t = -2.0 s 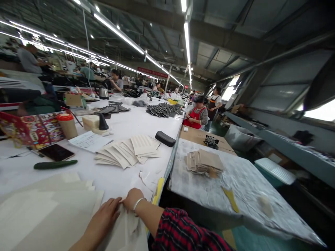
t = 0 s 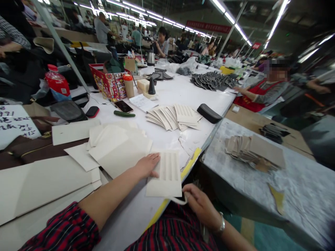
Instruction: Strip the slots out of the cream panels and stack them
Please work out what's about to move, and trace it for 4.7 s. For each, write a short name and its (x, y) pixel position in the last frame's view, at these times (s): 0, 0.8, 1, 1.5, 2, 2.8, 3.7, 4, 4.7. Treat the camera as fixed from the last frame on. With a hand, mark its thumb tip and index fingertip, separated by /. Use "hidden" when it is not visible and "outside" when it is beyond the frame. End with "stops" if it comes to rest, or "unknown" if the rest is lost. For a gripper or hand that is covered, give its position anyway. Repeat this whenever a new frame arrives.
bunch of cream strips: (178, 200) hidden hidden hidden hidden hidden hidden hidden (151, 221)
left hand: (157, 177)/(160, 158) (165, 173)/(165, 174) (164, 172)/(164, 173) (163, 167)/(163, 169) (182, 161)/(186, 158) (157, 153)/(157, 152) (154, 174)/(156, 158) (155, 174)/(156, 157) (151, 179)/(155, 160)
right hand: (189, 193)/(185, 192) (171, 173)/(166, 169) (173, 173)/(166, 169) (172, 174)/(166, 169) (179, 162)/(176, 159) (160, 153)/(162, 157) (158, 155)/(158, 152) (157, 153)/(157, 154) (156, 227)/(157, 229)

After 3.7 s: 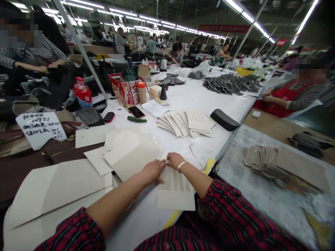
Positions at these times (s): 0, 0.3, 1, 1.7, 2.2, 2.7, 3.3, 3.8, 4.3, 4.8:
cream slotted panel: (176, 187) (176, 187) (177, 183) (175, 188) (175, 188) (175, 185) (179, 181) (193, 143) (204, 115) (201, 119)
cream slotted panel: (132, 153) (132, 153) (132, 153) (132, 153) (132, 153) (132, 153) (132, 153) (132, 153) (135, 153) (140, 159)
bunch of cream strips: hidden hidden (160, 239) (167, 171) (163, 171) (164, 167) (236, 217) hidden hidden hidden
left hand: (164, 184)/(166, 166) (164, 184)/(166, 165) (160, 188)/(165, 168) (161, 161)/(162, 159) (164, 160)/(165, 160) unknown
right hand: (169, 163)/(168, 160) (167, 161)/(167, 161) (165, 247)/(165, 249) (165, 160)/(168, 161) (167, 160)/(169, 160) (166, 161)/(169, 160) (225, 198)/(223, 200) unknown

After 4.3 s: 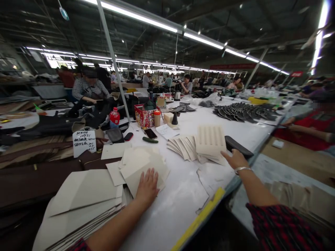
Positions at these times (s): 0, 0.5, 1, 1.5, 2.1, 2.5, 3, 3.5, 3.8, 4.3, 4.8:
cream slotted panel: (144, 171) (148, 178) (151, 173) (148, 172) (154, 166) (169, 180) (171, 186) (171, 188) (169, 213) stops
cream slotted panel: hidden hidden hidden hidden hidden (168, 200) (170, 191) (171, 183) (172, 178) stops
left hand: (158, 189)/(158, 175) (152, 186)/(158, 170) (154, 173)/(159, 159) (154, 167)/(155, 154) (157, 161)/(158, 152) (164, 170)/(162, 164) (175, 201)/(176, 185) (168, 181)/(162, 170) (170, 210)/(172, 191) (178, 216)/(182, 194) (178, 221)/(183, 196)
right hand: (222, 152)/(227, 150) (158, 192)/(165, 183) (167, 180)/(170, 174) (153, 190)/(150, 196) (169, 175)/(166, 176) unknown

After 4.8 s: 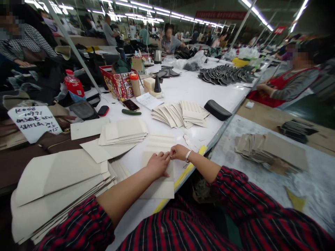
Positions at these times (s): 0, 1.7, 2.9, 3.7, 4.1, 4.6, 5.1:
bunch of cream strips: hidden hidden (164, 199) (172, 180) (175, 174) (177, 179) (156, 219)
left hand: (169, 178)/(171, 158) (161, 164)/(165, 156) (160, 177)/(162, 160) (161, 154)/(161, 154) (156, 171)/(159, 158) (155, 174)/(158, 156) (154, 177)/(158, 159)
right hand: (172, 157)/(172, 155) (173, 154)/(172, 156) (168, 212)/(167, 213) (165, 155)/(166, 159) (165, 155)/(166, 156) (159, 165)/(160, 164) (156, 202)/(157, 202)

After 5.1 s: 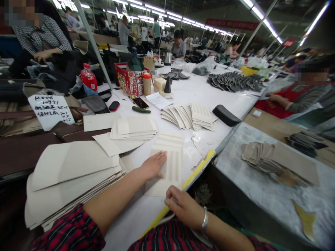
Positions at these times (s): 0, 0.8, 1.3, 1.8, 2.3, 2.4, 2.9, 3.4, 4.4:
bunch of cream strips: (167, 218) (175, 171) (175, 170) (175, 184) (169, 169) (169, 168) (167, 168) (168, 169) (164, 224)
left hand: (162, 176)/(167, 158) (164, 154)/(164, 152) (160, 175)/(162, 158) (156, 178)/(162, 156) (153, 153)/(157, 149) (154, 152)/(157, 150) (157, 153)/(158, 153) (154, 169)/(156, 156) (153, 178)/(157, 159)
right hand: (168, 200)/(168, 201) (168, 152)/(170, 153) (164, 153)/(164, 150) (162, 171)/(161, 170) (162, 151)/(165, 155) (161, 150)/(163, 152) (162, 152)/(163, 153) (161, 153)/(161, 151) (173, 218)/(171, 220)

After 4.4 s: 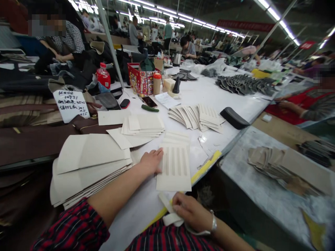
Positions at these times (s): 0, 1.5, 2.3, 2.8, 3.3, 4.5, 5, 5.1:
cream slotted panel: (174, 168) (175, 171) (177, 165) (174, 167) (191, 150) (227, 111) stops
bunch of cream strips: (171, 214) (173, 160) (165, 198) hidden hidden hidden hidden hidden
left hand: (159, 173)/(163, 155) (161, 152)/(160, 150) (157, 192)/(152, 195) (165, 158)/(158, 147) (188, 141)/(183, 136) unknown
right hand: (179, 209)/(177, 211) (162, 150)/(168, 156) (159, 184)/(159, 165) (212, 181)/(213, 173) (202, 157)/(203, 150) unknown

